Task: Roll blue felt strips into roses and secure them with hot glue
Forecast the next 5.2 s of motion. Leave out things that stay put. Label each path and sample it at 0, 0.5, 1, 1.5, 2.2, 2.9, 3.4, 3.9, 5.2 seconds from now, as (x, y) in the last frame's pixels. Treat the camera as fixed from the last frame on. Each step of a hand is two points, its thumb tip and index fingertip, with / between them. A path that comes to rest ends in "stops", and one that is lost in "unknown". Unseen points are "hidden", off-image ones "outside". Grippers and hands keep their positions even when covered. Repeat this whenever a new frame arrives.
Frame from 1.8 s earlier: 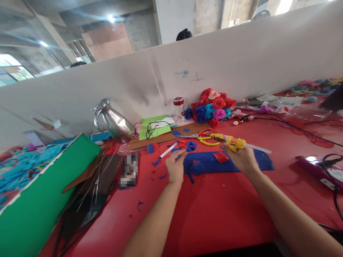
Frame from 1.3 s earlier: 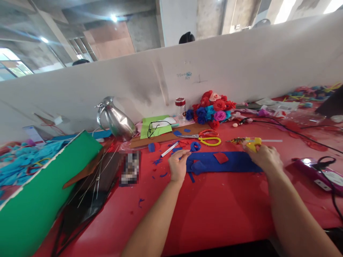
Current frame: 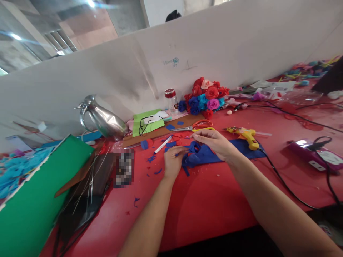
blue felt rose on a stem: hidden (185, 139) (152, 134) (171, 136) (177, 137) (178, 137) (179, 137) stops
small blue felt petal: (195, 148) (192, 158) (200, 144) (194, 158) (200, 136) (192, 137) (186, 149) stops
left hand: (187, 150)/(190, 152) (181, 146)/(180, 146) (157, 141)/(157, 143) (173, 144)/(172, 147) (178, 146)/(176, 149) (179, 145)/(177, 150) (180, 146)/(179, 149) stops
right hand: (193, 136)/(191, 140) (202, 134)/(198, 130) (197, 147)/(192, 147) (195, 163)/(193, 161) (193, 140)/(199, 138) (190, 140)/(193, 136) (187, 146)/(187, 145) (186, 147)/(185, 140) (185, 148)/(187, 138)

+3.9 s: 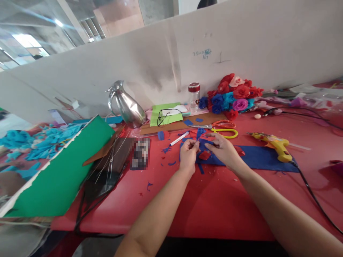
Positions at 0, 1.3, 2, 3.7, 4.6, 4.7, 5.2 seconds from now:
right hand: (205, 144)/(204, 137) (204, 144)/(207, 135) (204, 141)/(205, 138) (202, 150)/(205, 149) (208, 143)/(213, 142) (213, 138)/(217, 138) (205, 147)/(207, 141)

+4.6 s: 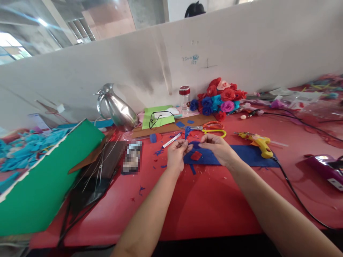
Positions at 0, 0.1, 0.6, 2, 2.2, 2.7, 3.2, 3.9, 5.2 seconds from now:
blue felt rose on a stem: (188, 131) (186, 131) (189, 132) (194, 135) (194, 135) (194, 136) (189, 134) (194, 137) (194, 139)
small blue felt petal: (195, 145) (195, 143) (194, 143) (197, 137) (198, 137) (198, 138) hidden hidden hidden
left hand: (191, 140)/(186, 142) (191, 140)/(185, 142) (192, 141)/(186, 143) (197, 146)/(194, 147) (197, 145)/(195, 148) (198, 145)/(195, 149) (194, 143)/(192, 145) (194, 145)/(193, 145) (197, 146)/(196, 151)
right hand: (198, 144)/(202, 143) (202, 139)/(206, 139) (196, 148)/(197, 142) (195, 142)/(201, 141) (195, 143)/(201, 142) (195, 142)/(203, 137) (196, 142)/(196, 144) (195, 143)/(195, 143) (195, 144)/(195, 141)

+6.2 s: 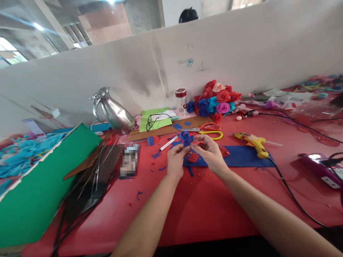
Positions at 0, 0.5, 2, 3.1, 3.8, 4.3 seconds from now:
right hand: (192, 145)/(194, 140) (190, 146)/(191, 144) (193, 143)/(195, 144) (191, 148)/(189, 148) (197, 145)/(194, 142) (197, 141)/(195, 142)

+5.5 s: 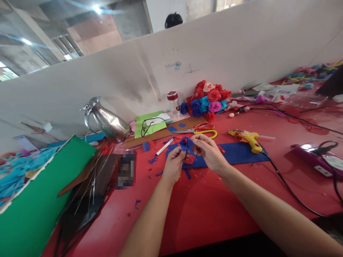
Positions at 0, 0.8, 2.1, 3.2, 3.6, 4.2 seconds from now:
left hand: (188, 150)/(187, 154) (190, 152)/(191, 156) (188, 148)/(187, 151) (186, 149)/(185, 147) (188, 150)/(187, 150) (192, 152)/(189, 152)
right hand: (192, 140)/(193, 144) (194, 138)/(195, 144) (184, 147)/(186, 148) (185, 148)/(189, 149) (189, 143)/(190, 144) (191, 140)/(192, 145)

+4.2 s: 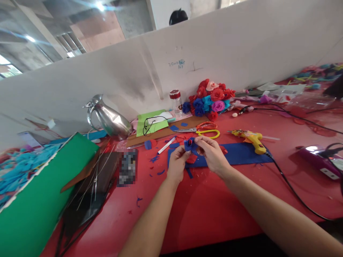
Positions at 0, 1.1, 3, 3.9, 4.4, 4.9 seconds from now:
yellow hot glue gun: (254, 140) (254, 140) (272, 129) (216, 154) (210, 151) (212, 151)
left hand: (194, 151)/(192, 151) (196, 153)/(193, 154) (189, 147)/(186, 150) stops
right hand: (194, 139)/(195, 144) (195, 139)/(197, 145) (260, 138)/(257, 136) (207, 156)/(211, 160) (204, 156)/(205, 158) (205, 155)/(207, 155)

